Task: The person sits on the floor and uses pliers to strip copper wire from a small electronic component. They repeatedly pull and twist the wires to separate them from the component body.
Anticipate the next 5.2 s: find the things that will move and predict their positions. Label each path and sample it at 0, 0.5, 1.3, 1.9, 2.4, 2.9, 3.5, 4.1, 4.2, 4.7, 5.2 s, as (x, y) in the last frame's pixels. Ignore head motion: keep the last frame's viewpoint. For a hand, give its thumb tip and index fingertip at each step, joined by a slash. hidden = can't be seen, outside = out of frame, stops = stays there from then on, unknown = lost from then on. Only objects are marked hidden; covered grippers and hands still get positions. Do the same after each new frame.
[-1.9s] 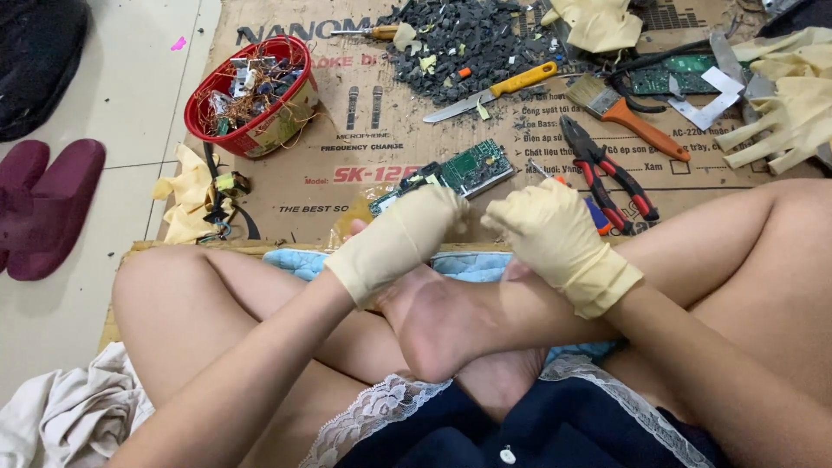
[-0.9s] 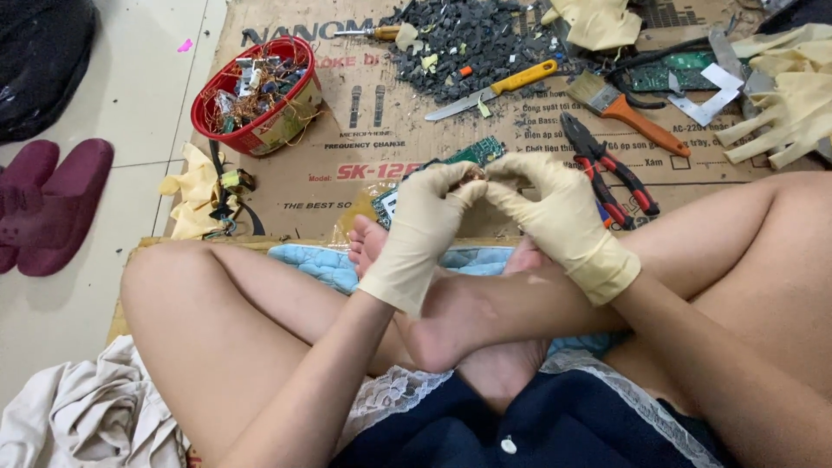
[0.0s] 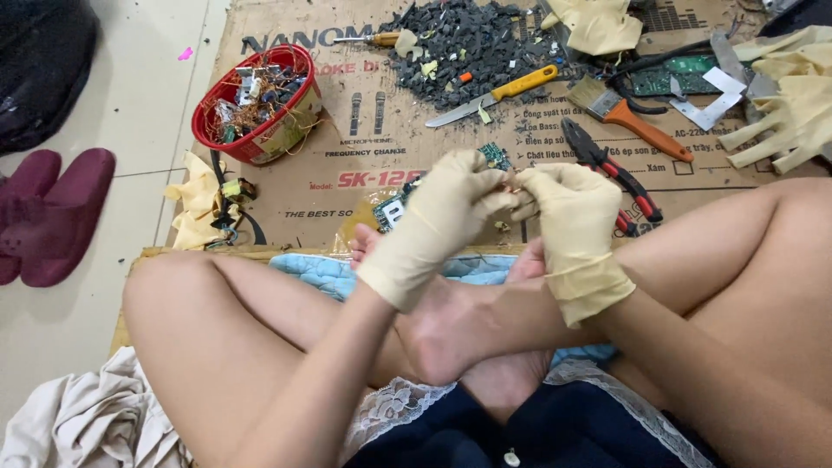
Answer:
small copper-wound electronic component: (508, 183) hidden hidden hidden (454, 201) (450, 203) (469, 193) (485, 191) (493, 199) (469, 197) (481, 196)
left hand: (514, 205)/(491, 198) (502, 195)/(495, 186) (495, 204)/(487, 193) (485, 200)/(482, 196) (447, 222)/(450, 226) (458, 235)/(449, 216) (485, 203)/(477, 176) (497, 206)/(486, 185) (509, 215)/(498, 192) (487, 220)/(480, 209) (494, 234)/(473, 225)
right hand: (520, 179)/(522, 179) (496, 203)/(510, 202) (510, 186)/(513, 186) (506, 188)/(496, 154) (583, 150)/(567, 158) (463, 204)/(455, 202) (476, 203)/(476, 225) (481, 203)/(486, 236) (483, 203)/(483, 231) (472, 197)/(481, 199) (482, 220)/(504, 222)

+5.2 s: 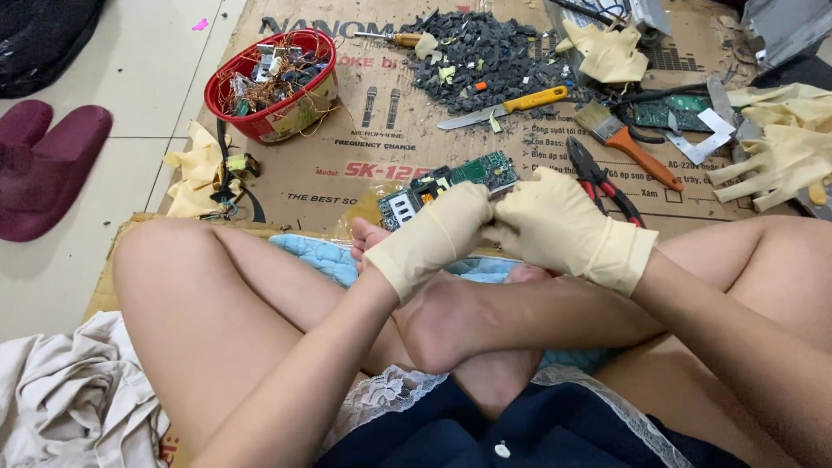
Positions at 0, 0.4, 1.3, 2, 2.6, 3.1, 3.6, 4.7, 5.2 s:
small copper-wound electronic component: (498, 202) (506, 203) (502, 212) (486, 207) (457, 200) (458, 202) (455, 180) (471, 201) (480, 218)
left hand: (507, 239)/(487, 228) (510, 216)/(497, 205) (508, 228)/(493, 218) (491, 220)/(483, 213) (455, 213)/(452, 204) (449, 212)/(448, 206) (458, 193)/(459, 175) (482, 216)/(484, 202) (492, 224)/(489, 209)
right hand: (498, 225)/(519, 228) (519, 203)/(522, 201) (532, 198)/(531, 204) (537, 186)/(539, 180) (561, 164)/(545, 168) (473, 208)/(492, 223) (488, 219)/(489, 234) (483, 231)/(485, 233) (479, 236)/(481, 228)

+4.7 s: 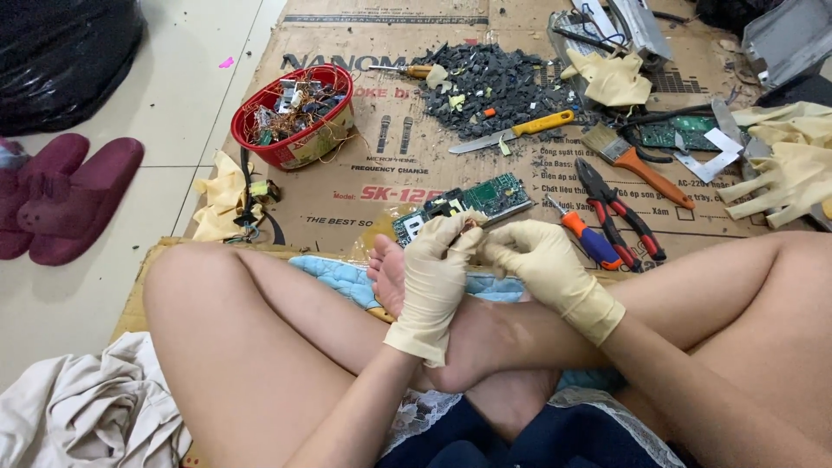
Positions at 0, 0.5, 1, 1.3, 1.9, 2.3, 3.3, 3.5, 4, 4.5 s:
small copper-wound electronic component: (472, 221) (481, 238) (473, 237) (475, 233) (478, 226) (537, 205) (499, 236) (497, 233) (493, 227) hidden
left hand: (483, 235)/(484, 222) (492, 243)/(489, 229) (493, 246)/(479, 228) (426, 240)/(418, 249) (486, 234)/(477, 243) (546, 222)/(533, 200) (505, 248)/(501, 240) (490, 242)/(491, 241) (497, 240)/(486, 234) (456, 241)/(448, 245)
right hand: (484, 250)/(486, 252) (480, 255)/(482, 247) (485, 237)/(485, 230) (504, 262)/(512, 250) (589, 194)/(591, 201) (555, 197)/(555, 194) (537, 219)/(535, 223) (519, 223)/(513, 197) (556, 201)/(560, 185) (583, 201)/(570, 198)

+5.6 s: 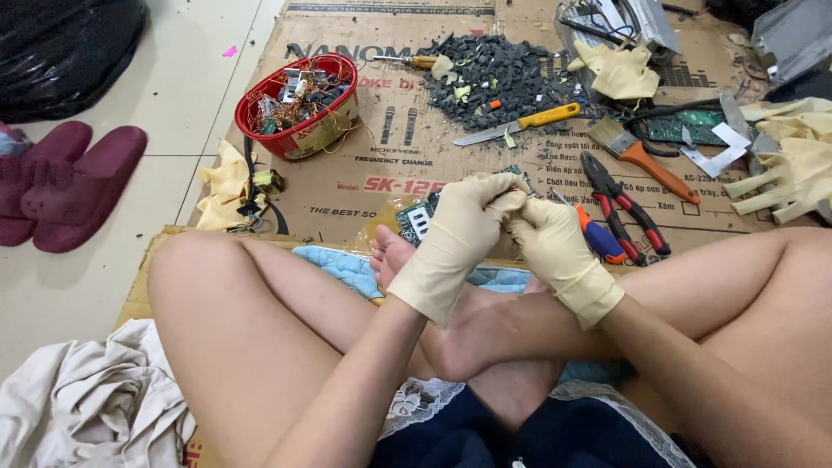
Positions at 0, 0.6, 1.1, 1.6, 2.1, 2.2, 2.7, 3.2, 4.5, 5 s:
left hand: (530, 203)/(527, 186) (514, 209)/(515, 196) (467, 209)/(474, 211) (479, 220)/(481, 230) (528, 235)/(508, 233) (506, 235)/(500, 241) (508, 185)/(508, 185) (500, 210)/(499, 217) (478, 217)/(474, 220) (442, 223)/(438, 222)
right hand: (508, 210)/(495, 215) (505, 213)/(496, 212) (511, 230)/(509, 222) (504, 249)/(522, 246) (521, 225)/(519, 219) (511, 224)/(515, 220) (552, 164)/(553, 169) (520, 207)/(526, 223) (546, 180)/(565, 112) (604, 133)/(587, 157)

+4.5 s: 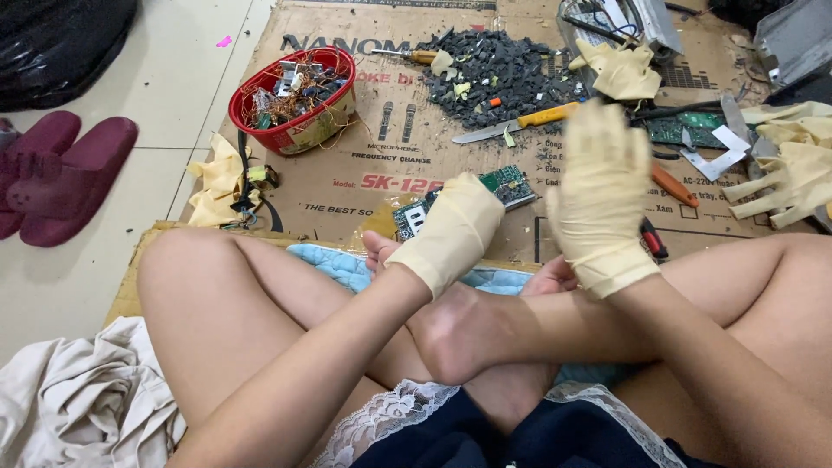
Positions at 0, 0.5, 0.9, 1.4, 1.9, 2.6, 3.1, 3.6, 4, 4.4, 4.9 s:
small copper-wound electronic component: hidden hidden hidden (457, 212) (482, 198) (475, 191) (468, 204) (478, 215) (490, 205) (508, 207) (510, 209)
left hand: (478, 220)/(474, 224) (442, 225)/(437, 224) (405, 225)/(423, 205) (468, 205)/(462, 190) (492, 198)/(487, 185) (482, 197)/(483, 187) (476, 203)/(476, 196) (492, 223)/(487, 203) (480, 218)/(469, 219) (512, 230)/(498, 221) (517, 233)/(493, 222)
right hand: (547, 185)/(568, 117) (607, 138)/(589, 162) (511, 195)/(496, 158) (464, 219)/(463, 213) (480, 214)/(479, 210) (492, 224)/(481, 226) (482, 227)/(466, 220) (477, 233)/(469, 228) (496, 217)/(497, 211) (526, 199)/(535, 218) (524, 212)/(530, 213)

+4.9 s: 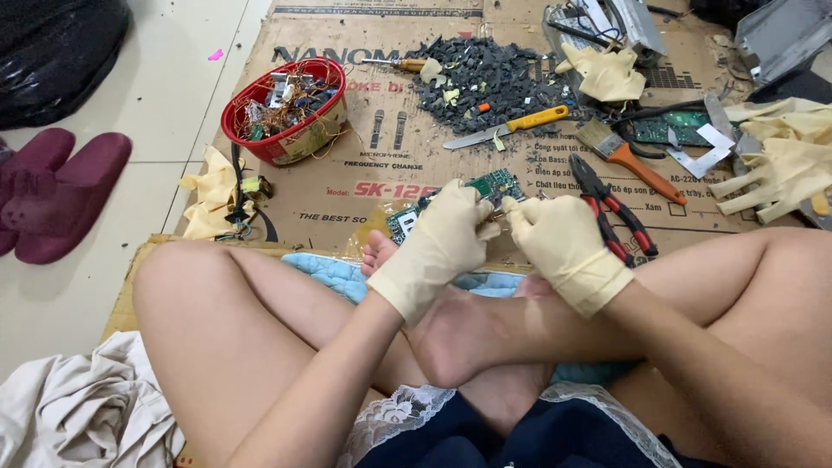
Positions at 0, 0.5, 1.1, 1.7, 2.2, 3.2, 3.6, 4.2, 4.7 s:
small copper-wound electronic component: (495, 213) (478, 216) (460, 218) (446, 219) (472, 215) (488, 228) (464, 219) (499, 199) (511, 224)
left hand: (504, 237)/(480, 226) (490, 240)/(469, 230) (467, 241)/(463, 228) (462, 236)/(446, 224) (467, 231)/(460, 217) (497, 233)/(499, 219) (471, 230)/(463, 211) (504, 221)/(499, 203) (507, 254)/(489, 240)
right hand: (509, 216)/(516, 217) (506, 223)/(515, 215) (598, 191)/(555, 199) (574, 195)/(569, 214) (483, 240)/(477, 233) (482, 243)/(473, 253) (486, 228)/(481, 204) (506, 209)/(513, 203) (513, 240)/(519, 244)

